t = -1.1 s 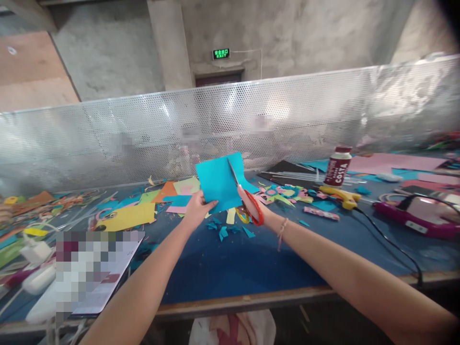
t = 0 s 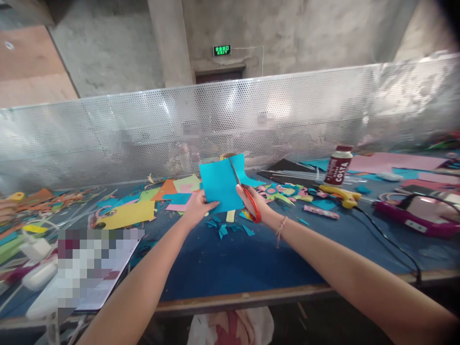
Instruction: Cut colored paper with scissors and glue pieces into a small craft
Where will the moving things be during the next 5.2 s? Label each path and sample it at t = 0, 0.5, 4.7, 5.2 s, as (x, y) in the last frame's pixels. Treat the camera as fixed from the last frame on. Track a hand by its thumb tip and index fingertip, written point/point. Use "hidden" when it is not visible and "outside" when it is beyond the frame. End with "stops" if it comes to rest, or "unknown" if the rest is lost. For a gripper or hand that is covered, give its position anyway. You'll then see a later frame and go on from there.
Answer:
scissors with red and yellow handles: (243, 192) (246, 192) (256, 216) (253, 217)
large blue paper sheet: (221, 184) (224, 189) hidden (185, 203)
blue paper strip: hidden hidden (242, 176) (210, 195)
right hand: (235, 186)/(240, 196) (238, 181)/(242, 193) (248, 177)/(246, 180) (242, 216)/(247, 208)

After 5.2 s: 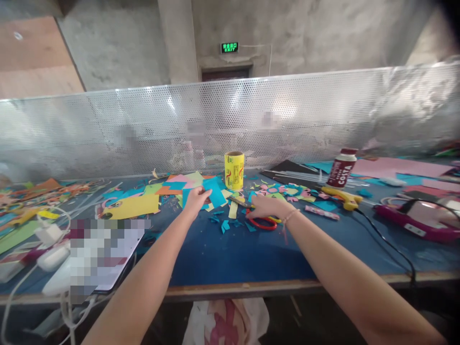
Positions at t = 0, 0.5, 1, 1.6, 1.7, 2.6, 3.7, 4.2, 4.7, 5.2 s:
scissors with red and yellow handles: (256, 215) (253, 210) (245, 185) (247, 194) (247, 195) stops
blue paper strip: (214, 192) (205, 188) (202, 193) (202, 188) (203, 188) (212, 189) (213, 191) (216, 192) stops
left hand: (213, 191)/(207, 196) (207, 194)/(206, 188) (202, 191)/(202, 190) (199, 187)/(199, 192) unknown
right hand: (245, 214)/(250, 206) (258, 214)/(256, 210) (245, 191)/(247, 182) (241, 195)/(243, 188) (240, 196)/(241, 190) (237, 195)/(236, 194) (239, 195)/(239, 197) stops

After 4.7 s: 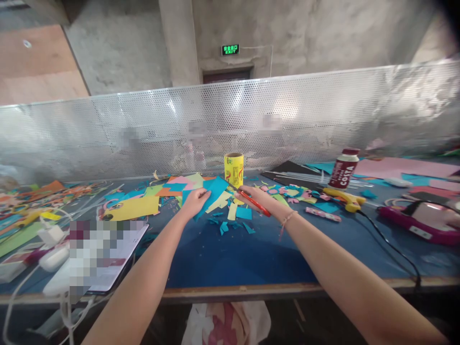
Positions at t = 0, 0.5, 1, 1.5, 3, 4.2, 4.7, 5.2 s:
scissors with red and yellow handles: (247, 198) (247, 199) (246, 198) (247, 200) (243, 198) (253, 204) stops
blue paper strip: (214, 193) (216, 194) (216, 193) (217, 194) (206, 189) (213, 203) stops
left hand: (212, 192)/(208, 201) (213, 193)/(209, 202) (214, 193)/(210, 201) (214, 193)/(209, 202) (204, 188)/(206, 191) (213, 202)/(202, 204) stops
right hand: (235, 195)/(240, 200) (234, 196)/(240, 200) (233, 195)/(240, 199) (234, 195)/(238, 201) (235, 197)/(237, 192) (243, 209)/(239, 204) stops

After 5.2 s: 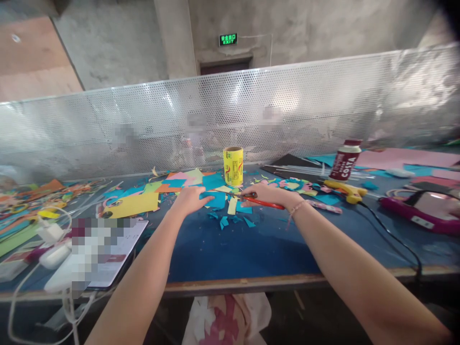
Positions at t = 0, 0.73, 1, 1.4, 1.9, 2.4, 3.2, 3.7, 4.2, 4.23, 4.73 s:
scissors with red and yellow handles: (254, 199) (254, 200) (254, 200) (256, 199) (260, 197) (238, 189) (245, 183) (243, 186) (240, 196) stops
blue paper strip: (214, 199) (215, 200) (215, 200) (215, 199) (214, 199) (219, 202) (215, 189) (201, 182) (211, 184) stops
left hand: (214, 197)/(202, 200) (214, 198)/(202, 198) (214, 197)/(202, 197) (214, 198)/(202, 198) (213, 197)/(202, 197) (220, 201)/(212, 198) (209, 189)/(209, 194) (200, 179)/(201, 182) (209, 184)/(210, 186) stops
right hand: (243, 205)/(240, 202) (243, 205)/(241, 202) (244, 205)/(239, 200) (246, 204)/(242, 201) (246, 200)/(242, 192) (230, 195)/(230, 188) (245, 184)/(242, 179) (234, 189)/(238, 183) (228, 196)/(231, 193) (227, 196)/(231, 193) (227, 196)/(232, 197)

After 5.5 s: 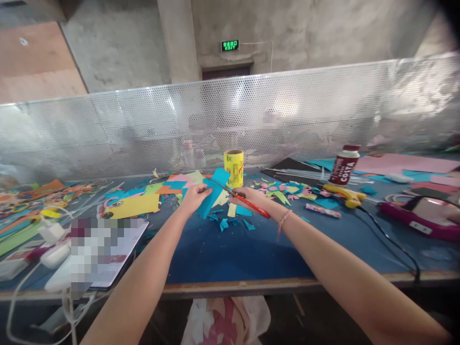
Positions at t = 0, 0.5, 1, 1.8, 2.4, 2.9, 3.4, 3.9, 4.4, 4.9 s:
scissors with red and yellow handles: (239, 197) (240, 198) (242, 198) (240, 198) (248, 194) (240, 201) (239, 200) stops
blue paper strip: (214, 192) (216, 192) (216, 193) (218, 193) (209, 183) (208, 177) (215, 178) stops
left hand: (214, 190)/(212, 194) (214, 191)/(213, 194) (215, 193)/(215, 195) (215, 195)/(216, 191) (207, 193)/(208, 187) (202, 182)/(199, 181) (208, 184)/(206, 183) stops
right hand: (228, 200)/(235, 202) (228, 200)/(236, 204) (239, 201)/(239, 205) (237, 199)/(239, 203) (241, 195)/(244, 198) (229, 202)/(234, 203) (227, 201)/(232, 202) (227, 199)/(233, 202) (226, 199)/(236, 204) (225, 199)/(235, 205)

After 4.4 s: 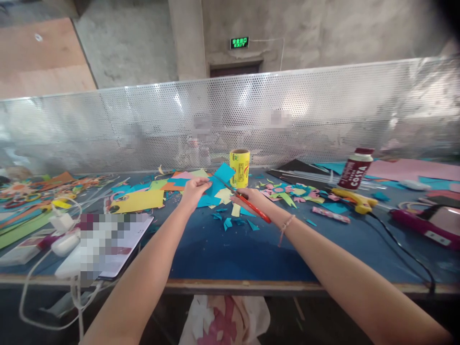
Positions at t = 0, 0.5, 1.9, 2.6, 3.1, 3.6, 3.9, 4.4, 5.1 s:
scissors with red and yellow handles: (242, 198) (241, 199) (255, 203) (254, 210) (256, 218) stops
blue paper strip: (220, 178) (219, 179) (212, 205) (210, 205) (216, 197) (226, 193) (226, 192) stops
left hand: (212, 183)/(211, 181) (212, 183)/(210, 181) (210, 200)/(210, 200) (214, 202)/(209, 199) (216, 197)/(208, 199) unknown
right hand: (230, 198)/(240, 204) (230, 198)/(240, 204) (248, 198)/(250, 198) (251, 211)/(250, 208) (237, 195)/(237, 195) (231, 191)/(230, 187) (232, 191)/(224, 185) (232, 191)/(225, 185) (231, 189)/(229, 187)

